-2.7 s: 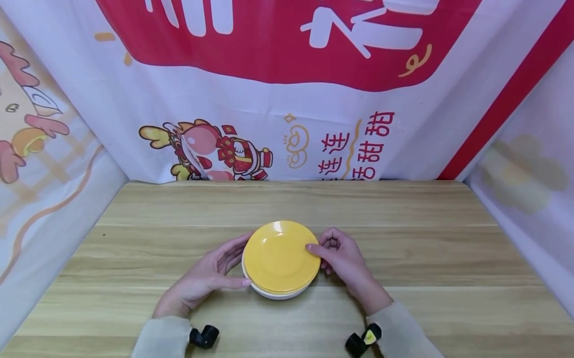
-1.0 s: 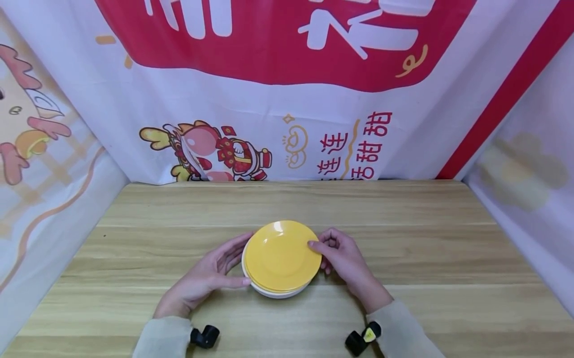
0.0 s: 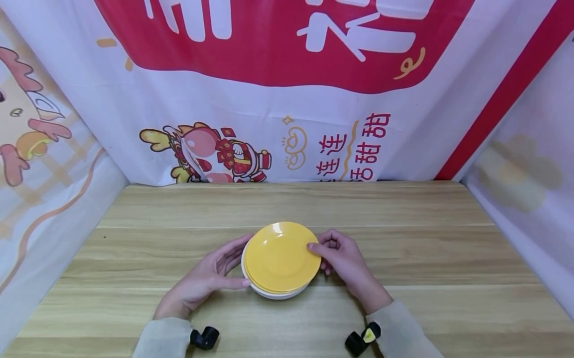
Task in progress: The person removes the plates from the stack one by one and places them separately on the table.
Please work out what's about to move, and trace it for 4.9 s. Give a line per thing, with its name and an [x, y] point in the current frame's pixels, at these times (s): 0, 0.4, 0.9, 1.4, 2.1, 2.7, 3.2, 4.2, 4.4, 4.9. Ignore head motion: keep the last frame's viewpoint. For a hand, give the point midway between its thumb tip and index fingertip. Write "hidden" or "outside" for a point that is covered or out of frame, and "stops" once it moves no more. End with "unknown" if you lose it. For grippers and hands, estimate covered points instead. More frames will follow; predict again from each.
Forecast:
yellow plate: [283, 256] [285, 255] [288, 254] [288, 254] [288, 255] [288, 254] [290, 253] [290, 248] [292, 246] [304, 232]
right hand: [307, 244] [310, 242] [312, 240] [312, 240] [313, 240] [312, 240] [315, 238] [314, 237] [315, 236] [327, 228]

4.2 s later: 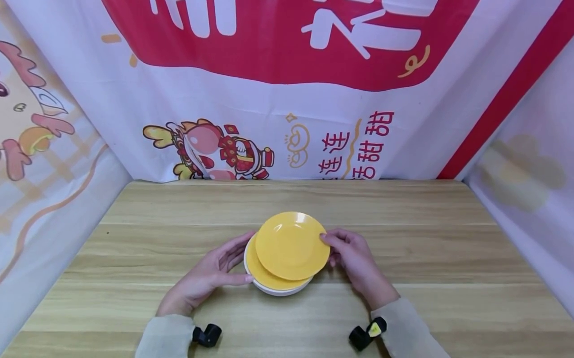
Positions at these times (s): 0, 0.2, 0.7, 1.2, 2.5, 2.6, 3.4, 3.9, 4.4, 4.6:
yellow plate: [292, 246] [294, 243] [307, 230] [331, 214] [357, 207] [357, 207] [373, 202] [396, 202] [408, 203] [411, 203]
right hand: [316, 234] [317, 234] [330, 226] [353, 214] [378, 210] [378, 210] [393, 208] [413, 209] [428, 211] [430, 212]

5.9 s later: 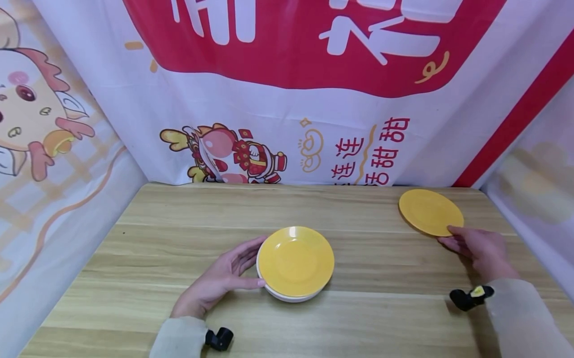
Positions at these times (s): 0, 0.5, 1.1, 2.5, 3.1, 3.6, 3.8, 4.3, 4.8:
yellow plate: [431, 213] [440, 211] [442, 212] stops
right hand: [444, 228] [453, 225] [455, 228] [461, 233] [430, 218] [395, 216] [380, 218] [347, 229] [327, 242]

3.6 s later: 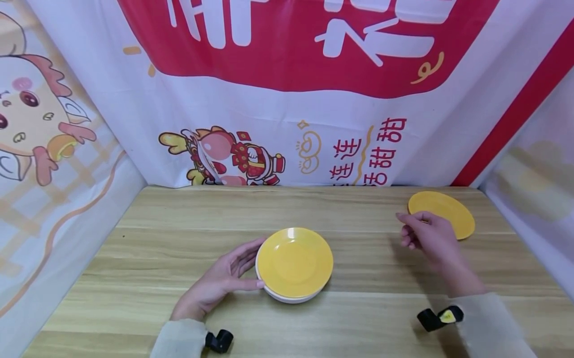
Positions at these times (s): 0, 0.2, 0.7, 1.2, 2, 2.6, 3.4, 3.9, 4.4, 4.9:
right hand: [393, 216] [378, 219] [346, 230] [326, 243] [323, 254] [322, 251] [323, 252] [324, 250] [328, 245] [327, 246]

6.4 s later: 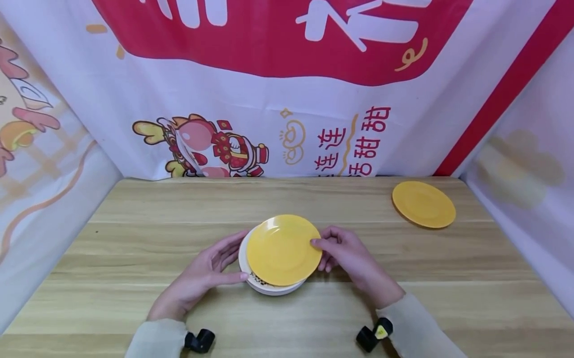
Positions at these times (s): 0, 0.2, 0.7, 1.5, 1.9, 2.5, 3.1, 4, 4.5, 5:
yellow plate: [284, 250] [285, 249] [288, 247] [289, 245] [288, 247] [290, 244] [294, 238] [303, 226] [320, 205] [342, 201]
left hand: [245, 251] [245, 251] [245, 251] [248, 252] [256, 254] [254, 253] unknown
right hand: [308, 240] [309, 239] [312, 235] [312, 234] [312, 235] [313, 233] [317, 228] [327, 221] [341, 209] [361, 207]

